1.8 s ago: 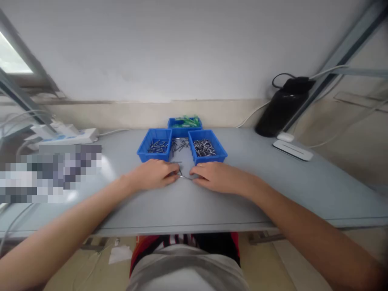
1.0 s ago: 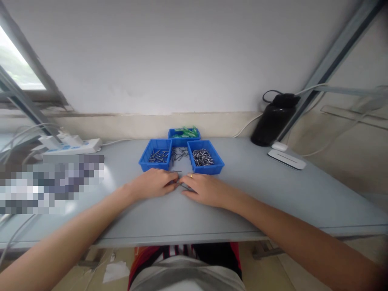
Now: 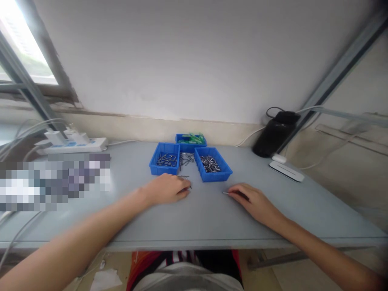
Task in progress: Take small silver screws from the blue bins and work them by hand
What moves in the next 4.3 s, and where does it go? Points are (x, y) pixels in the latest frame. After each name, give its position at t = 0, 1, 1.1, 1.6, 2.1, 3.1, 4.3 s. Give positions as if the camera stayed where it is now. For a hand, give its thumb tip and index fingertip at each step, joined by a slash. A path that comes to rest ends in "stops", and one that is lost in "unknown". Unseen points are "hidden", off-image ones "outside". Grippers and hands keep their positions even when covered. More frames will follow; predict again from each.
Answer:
small silver screw: (226, 193) (193, 191) (193, 189) (192, 186) hidden hidden hidden
left hand: (188, 192)/(183, 193) (188, 190)/(185, 194) (190, 190)/(186, 193) (190, 188)/(189, 190) (192, 190)/(188, 191) (191, 190)/(185, 193) (196, 192)/(192, 192)
right hand: (231, 192)/(228, 194) (197, 193)/(196, 197) (195, 192)/(196, 197) (189, 189)/(190, 195) (194, 190)/(194, 193) (196, 186)/(198, 191) (194, 191)/(195, 196)

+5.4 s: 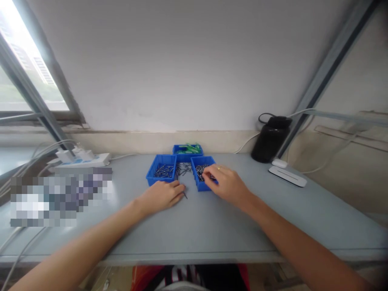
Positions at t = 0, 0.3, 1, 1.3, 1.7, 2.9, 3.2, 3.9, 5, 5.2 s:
left hand: (182, 194)/(181, 192) (179, 193)/(178, 194) (187, 198)/(185, 199) (187, 197)/(183, 198) (186, 199)/(180, 201) (187, 201)/(185, 200) (183, 202)/(181, 204) (184, 193)/(181, 197) (184, 195)/(179, 199) (184, 192)/(178, 197)
right hand: (205, 174)/(203, 177) (201, 179)/(195, 172) (192, 198)/(195, 202) (191, 197)/(193, 202) (192, 197)/(195, 202) (190, 199)/(193, 205) (195, 198)/(195, 200) (193, 197)/(197, 204) (195, 195)/(198, 200) (194, 193)/(196, 197)

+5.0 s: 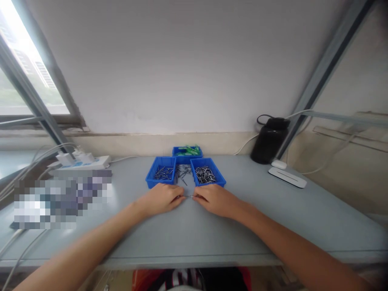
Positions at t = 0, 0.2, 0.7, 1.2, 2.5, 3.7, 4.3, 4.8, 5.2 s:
small silver screw: (190, 196) (192, 192) (191, 188) hidden hidden hidden hidden hidden hidden
left hand: (184, 197)/(179, 201) (184, 194)/(178, 199) (181, 192)/(177, 197) (181, 191)/(176, 196) (185, 201)/(185, 202) (188, 201)/(183, 203) (187, 203)/(185, 203) (188, 201)/(188, 201) (189, 205)/(190, 205)
right hand: (195, 197)/(199, 202) (194, 195)/(196, 199) (199, 196)/(189, 191) (201, 197)/(189, 197) (194, 203)/(194, 206) (193, 201)/(196, 206) (192, 198)/(191, 201) (191, 200)/(194, 205) (190, 203)/(194, 204)

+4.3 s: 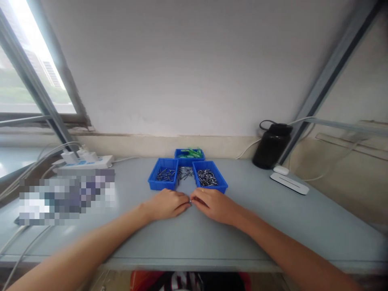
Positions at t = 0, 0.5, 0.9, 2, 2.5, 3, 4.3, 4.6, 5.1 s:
right hand: (194, 201)/(193, 204) (193, 203)/(195, 208) (192, 206)/(196, 207) (195, 203)/(198, 210) (196, 200)/(198, 203) (196, 199)/(199, 205) (194, 202)/(199, 207) (196, 204)/(200, 212) (196, 201)/(199, 206)

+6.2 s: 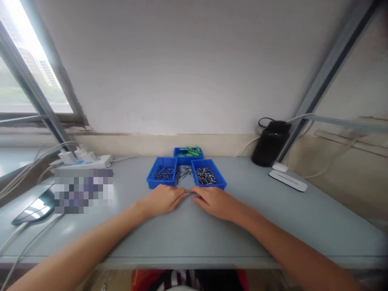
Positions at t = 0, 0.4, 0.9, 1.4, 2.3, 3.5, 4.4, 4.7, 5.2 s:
left hand: (185, 196)/(181, 198) (185, 196)/(181, 200) (182, 197)/(180, 195) (181, 197)/(182, 189) (184, 195)/(181, 189) (192, 210)/(187, 209) (187, 203)/(180, 205) stops
right hand: (195, 199)/(193, 198) (194, 207)/(194, 207) (204, 181)/(201, 173) (194, 207)/(189, 206) (194, 208)/(191, 209) (195, 205)/(197, 208) (195, 200)/(198, 205) (195, 199)/(198, 204) (194, 201)/(195, 200)

